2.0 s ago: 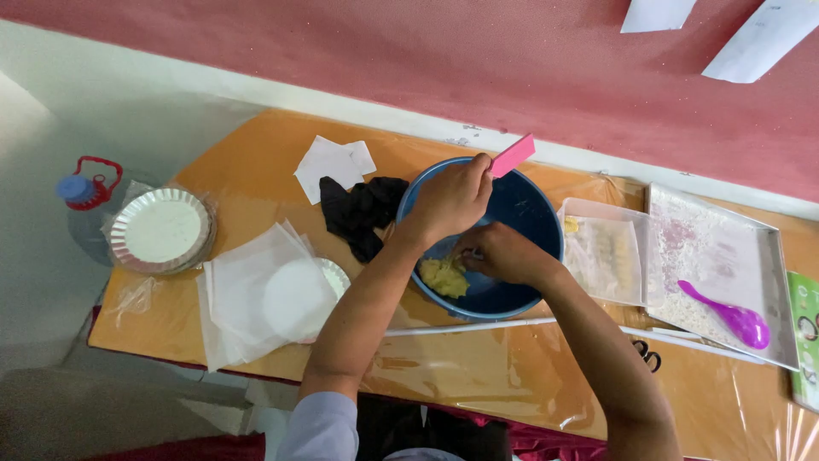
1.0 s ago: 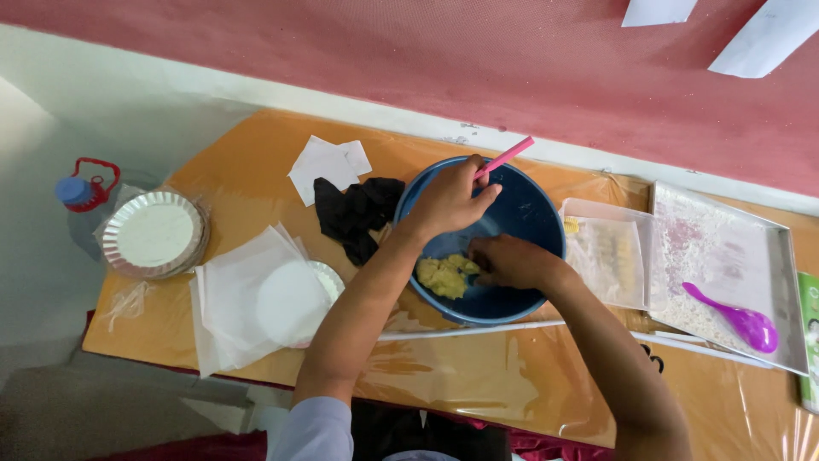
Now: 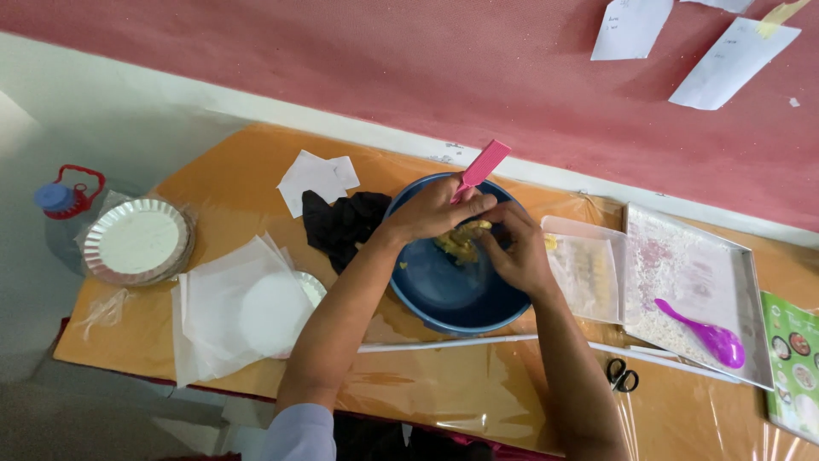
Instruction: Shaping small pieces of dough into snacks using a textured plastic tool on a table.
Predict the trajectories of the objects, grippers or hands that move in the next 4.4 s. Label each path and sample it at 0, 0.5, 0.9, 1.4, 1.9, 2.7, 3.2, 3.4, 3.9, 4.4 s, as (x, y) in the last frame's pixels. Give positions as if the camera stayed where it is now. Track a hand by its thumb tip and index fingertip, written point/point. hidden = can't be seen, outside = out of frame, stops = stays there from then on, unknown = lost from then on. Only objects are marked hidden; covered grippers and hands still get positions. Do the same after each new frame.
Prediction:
pink ridged plastic paddle: (484, 164) (491, 173) (503, 193) (507, 205) (481, 184) (487, 182) (509, 214) (514, 210) stops
large lump of yellow dough: (458, 242) (461, 252) (456, 268) (460, 276) (445, 267) (444, 277) stops
small piece of yellow dough: hidden hidden hidden (502, 242) (575, 218) (522, 225) (524, 218) (515, 217) stops
left hand: (491, 199)/(464, 208) (486, 233)/(464, 214) (493, 243)/(465, 225) (484, 247)/(476, 233) (463, 233)/(442, 220) (469, 200)/(470, 198) (494, 224)/(496, 227) stops
right hand: (475, 229)/(478, 222) (493, 221)/(500, 205) (487, 241)/(484, 227) (495, 248)/(495, 241) (556, 217)/(564, 209) (516, 234)/(536, 228) (520, 222)/(531, 226) (513, 225)/(516, 227) (514, 223)/(520, 220) (510, 223)/(520, 215)

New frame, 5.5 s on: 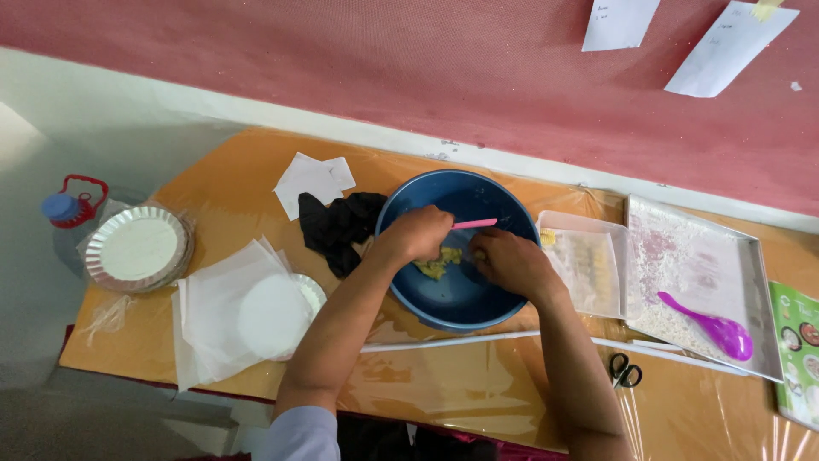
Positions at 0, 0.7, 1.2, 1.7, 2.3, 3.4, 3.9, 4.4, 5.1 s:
pink ridged plastic paddle: (473, 224) (463, 196) (458, 190) (458, 161) (483, 177) (451, 156) (490, 184) (506, 199) (512, 190)
left hand: (436, 249)/(444, 228) (433, 222)/(429, 224) (439, 223)/(427, 208) (501, 227)/(458, 207) (515, 236)/(470, 220) (492, 193)/(455, 204) (475, 197)/(474, 215) (475, 213)/(487, 229) (497, 199)/(486, 231)
right hand: (482, 261)/(473, 255) (457, 262)/(454, 255) (461, 264)/(453, 259) (489, 219)/(518, 204) (512, 216)/(505, 214) (499, 215)/(507, 196) (514, 210)/(527, 202) (509, 209)/(504, 209) (500, 212)/(512, 207)

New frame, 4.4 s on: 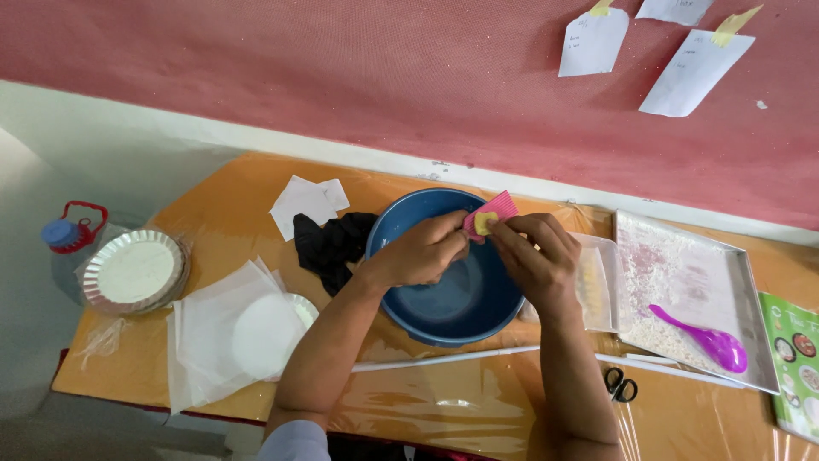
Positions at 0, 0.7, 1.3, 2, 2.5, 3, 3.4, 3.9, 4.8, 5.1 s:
pink ridged plastic paddle: (493, 215) (497, 206) (505, 222) (509, 229) (506, 225) (507, 223) (507, 224) (511, 224) (505, 223) (504, 217)
small piece of yellow dough: (485, 223) (487, 217) (498, 232) (506, 237) (503, 234) (504, 232) (496, 235) (504, 234) (494, 234) (494, 227)
left hand: (464, 229)/(475, 245) (483, 215)/(474, 246) (484, 228)/(486, 258) (482, 260)/(503, 237) (469, 261)/(479, 248) (478, 256)/(479, 250) (474, 255)/(480, 245) (484, 256)/(481, 246) (471, 254)/(478, 247) (472, 246)/(478, 235)
right hand: (496, 224)/(490, 224) (487, 228)/(498, 222) (492, 229)/(485, 240) (489, 230)/(490, 255) (491, 234)/(488, 258) (489, 227)/(492, 261) (512, 224)/(489, 262) (492, 231)/(488, 261) (494, 242)/(485, 264) (490, 235)/(487, 256)

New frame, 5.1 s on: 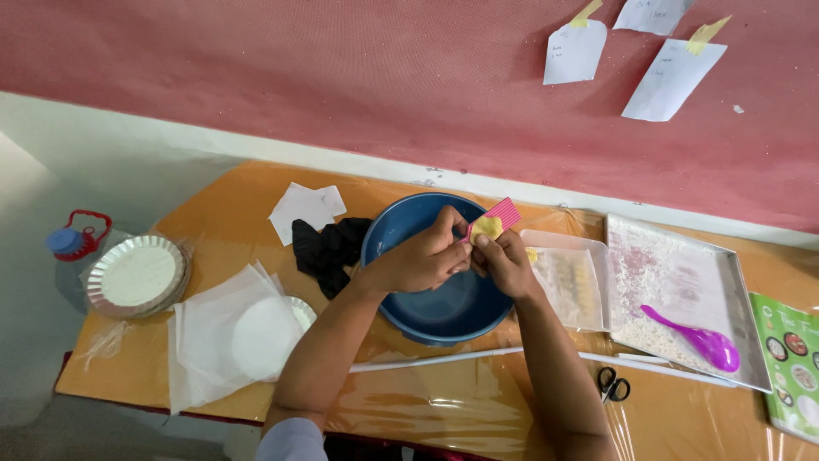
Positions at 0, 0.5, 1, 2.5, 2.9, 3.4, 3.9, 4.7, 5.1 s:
pink ridged plastic paddle: (495, 219) (496, 212) (474, 192) (448, 199) (446, 201) (444, 205) (455, 195) stops
small piece of yellow dough: (486, 229) (489, 219) (470, 202) (453, 210) (452, 210) (450, 211) (460, 205) stops
left hand: (464, 247)/(470, 237) (464, 251)/(469, 235) (456, 228)/(459, 217) (463, 217)/(453, 179) (464, 217)/(452, 204) (465, 211)/(451, 212) (458, 213)/(460, 197) (456, 209)/(455, 207) (453, 206)/(454, 207)
right hand: (482, 237)/(480, 257) (476, 219)/(480, 245) (472, 212)/(469, 221) (465, 226)/(449, 223) (465, 229)/(446, 227) (465, 229)/(446, 228) (475, 222)/(477, 197) stops

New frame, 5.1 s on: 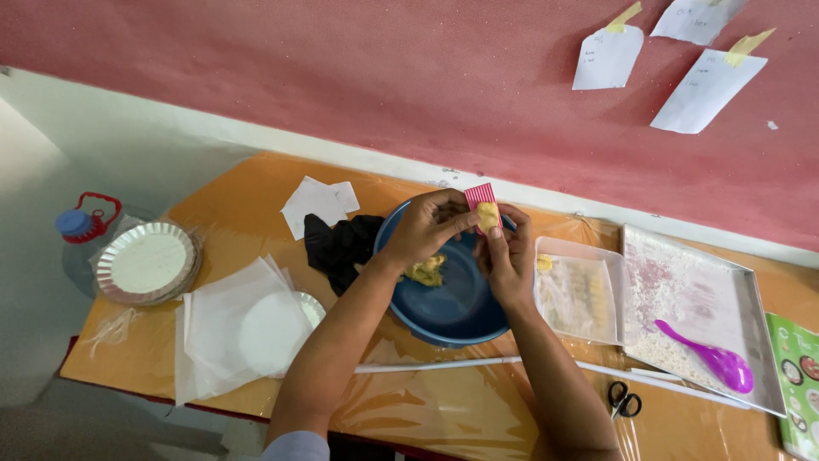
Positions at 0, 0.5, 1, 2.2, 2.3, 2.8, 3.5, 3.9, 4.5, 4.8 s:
pink ridged plastic paddle: (482, 204) (468, 211) (466, 211) (465, 211) (462, 211) (466, 213) (475, 212) stops
small piece of yellow dough: (486, 215) (472, 220) (471, 216) (469, 213) (466, 215) (461, 212) (477, 213) (471, 219) (475, 211) (474, 211)
left hand: (477, 214)/(477, 215) (489, 231)/(488, 202) (480, 220)/(477, 207) (482, 218)/(474, 197) (482, 220)/(473, 198) (478, 209)/(476, 207) (479, 214)/(474, 195) (470, 201)/(469, 200) (478, 210)/(476, 199) (474, 205)/(478, 198)
right hand: (498, 228)/(495, 208) (479, 233)/(467, 225) (479, 233)/(468, 227) (482, 230)/(469, 226) (477, 232)/(466, 227) (478, 231)/(467, 227) (488, 227)/(475, 225) (481, 230)/(470, 227) (488, 228)/(476, 226) (488, 227)/(476, 226)

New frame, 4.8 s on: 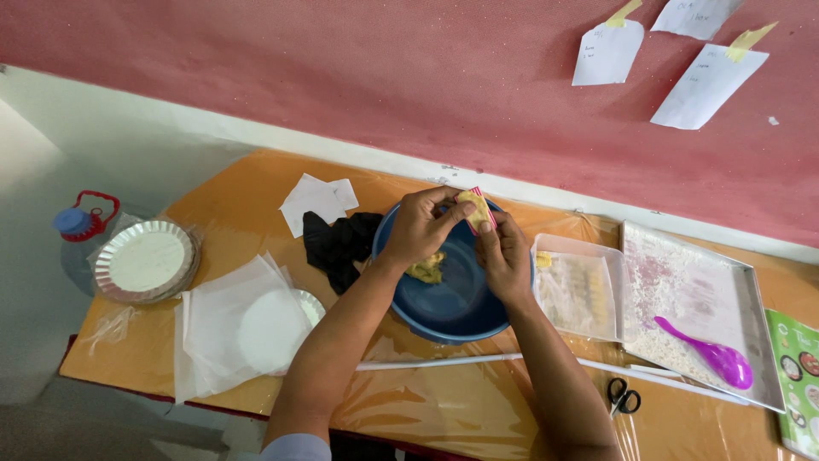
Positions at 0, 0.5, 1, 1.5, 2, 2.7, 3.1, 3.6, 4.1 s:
right hand: (487, 223)/(476, 223) (478, 227)/(467, 227) (479, 227)/(467, 228) (476, 228)/(465, 231) (486, 226)/(469, 225) (480, 224)/(470, 218) (485, 223)/(475, 224) (490, 224)/(474, 221) (477, 241)/(466, 233)

